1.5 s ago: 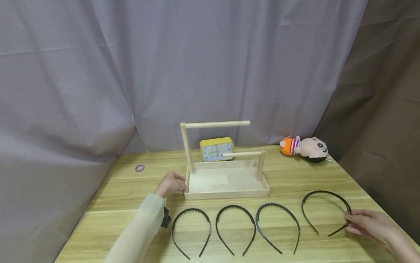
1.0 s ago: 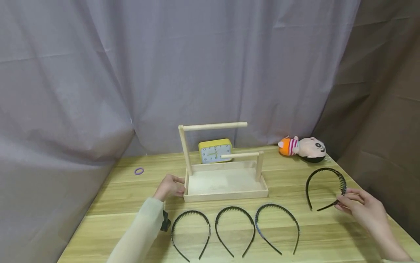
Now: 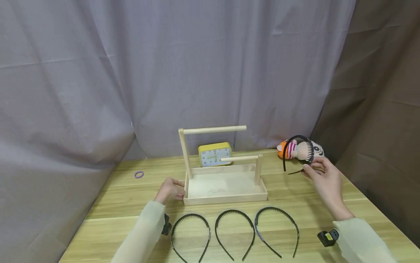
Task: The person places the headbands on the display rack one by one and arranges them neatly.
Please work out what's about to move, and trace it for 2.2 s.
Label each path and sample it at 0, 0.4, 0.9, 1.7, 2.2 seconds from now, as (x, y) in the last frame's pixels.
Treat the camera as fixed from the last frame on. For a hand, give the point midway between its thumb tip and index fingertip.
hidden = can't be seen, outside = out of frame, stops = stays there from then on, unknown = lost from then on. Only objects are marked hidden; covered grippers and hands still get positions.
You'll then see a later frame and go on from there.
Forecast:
black toothed headband: (299, 152) (290, 148) (282, 140) (264, 132) (253, 131)
right hand: (311, 165) (302, 160) (293, 150) (277, 143) (266, 142)

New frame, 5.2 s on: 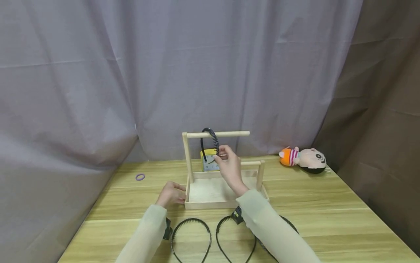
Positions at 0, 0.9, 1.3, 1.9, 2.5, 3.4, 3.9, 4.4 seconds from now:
black toothed headband: (210, 143) (199, 144) (201, 144) (198, 143) stops
right hand: (222, 153) (211, 154) (210, 155) (209, 155) (215, 162) (221, 171) (229, 183) (236, 193)

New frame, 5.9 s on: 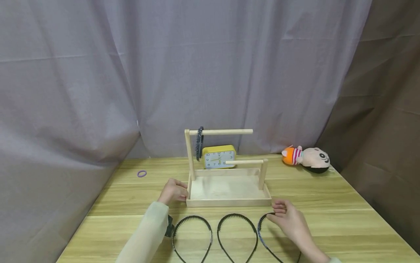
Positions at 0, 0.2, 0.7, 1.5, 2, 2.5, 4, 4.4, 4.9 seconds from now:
black headband with blue decoration: (280, 235) (280, 235) (280, 235) (280, 235) (280, 234) (281, 231) (289, 192) (287, 183) (285, 174)
right hand: (276, 207) (283, 209) (295, 213) (302, 232) (304, 232) (302, 226) (309, 194) (307, 186) (303, 180)

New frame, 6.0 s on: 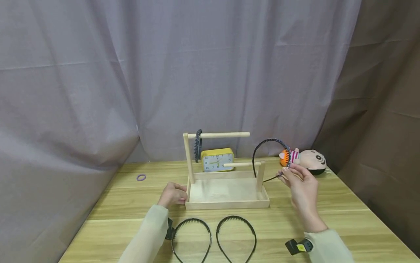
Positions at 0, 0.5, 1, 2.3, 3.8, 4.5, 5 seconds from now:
black headband with blue decoration: (271, 158) (269, 153) (265, 148) (252, 143) (233, 143) (226, 142) (223, 142)
right hand: (291, 167) (287, 162) (282, 156) (267, 151) (248, 150) (241, 149) (236, 150)

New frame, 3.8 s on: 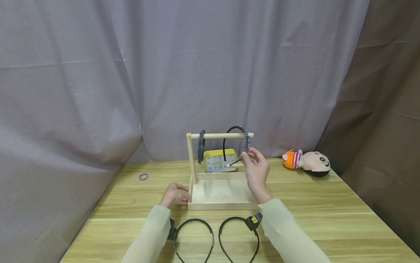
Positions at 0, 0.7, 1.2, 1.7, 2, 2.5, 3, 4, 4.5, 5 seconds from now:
black headband with blue decoration: (236, 143) (230, 143) (226, 143) (221, 145) (220, 146) (214, 147) stops
right hand: (251, 151) (244, 150) (240, 150) (234, 152) (231, 153) (226, 154) (222, 157) (232, 168) (234, 175) (237, 185)

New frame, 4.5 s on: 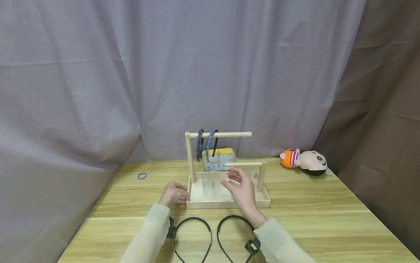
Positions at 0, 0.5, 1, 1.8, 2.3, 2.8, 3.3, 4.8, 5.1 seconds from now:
black toothed headband: (237, 237) (237, 237) (237, 237) (237, 237) (237, 237) (237, 237) (235, 237) (231, 214) (229, 200)
right hand: (232, 174) (235, 183) (239, 190) (249, 201) (254, 215) (258, 225) (261, 227) (251, 208) (251, 199)

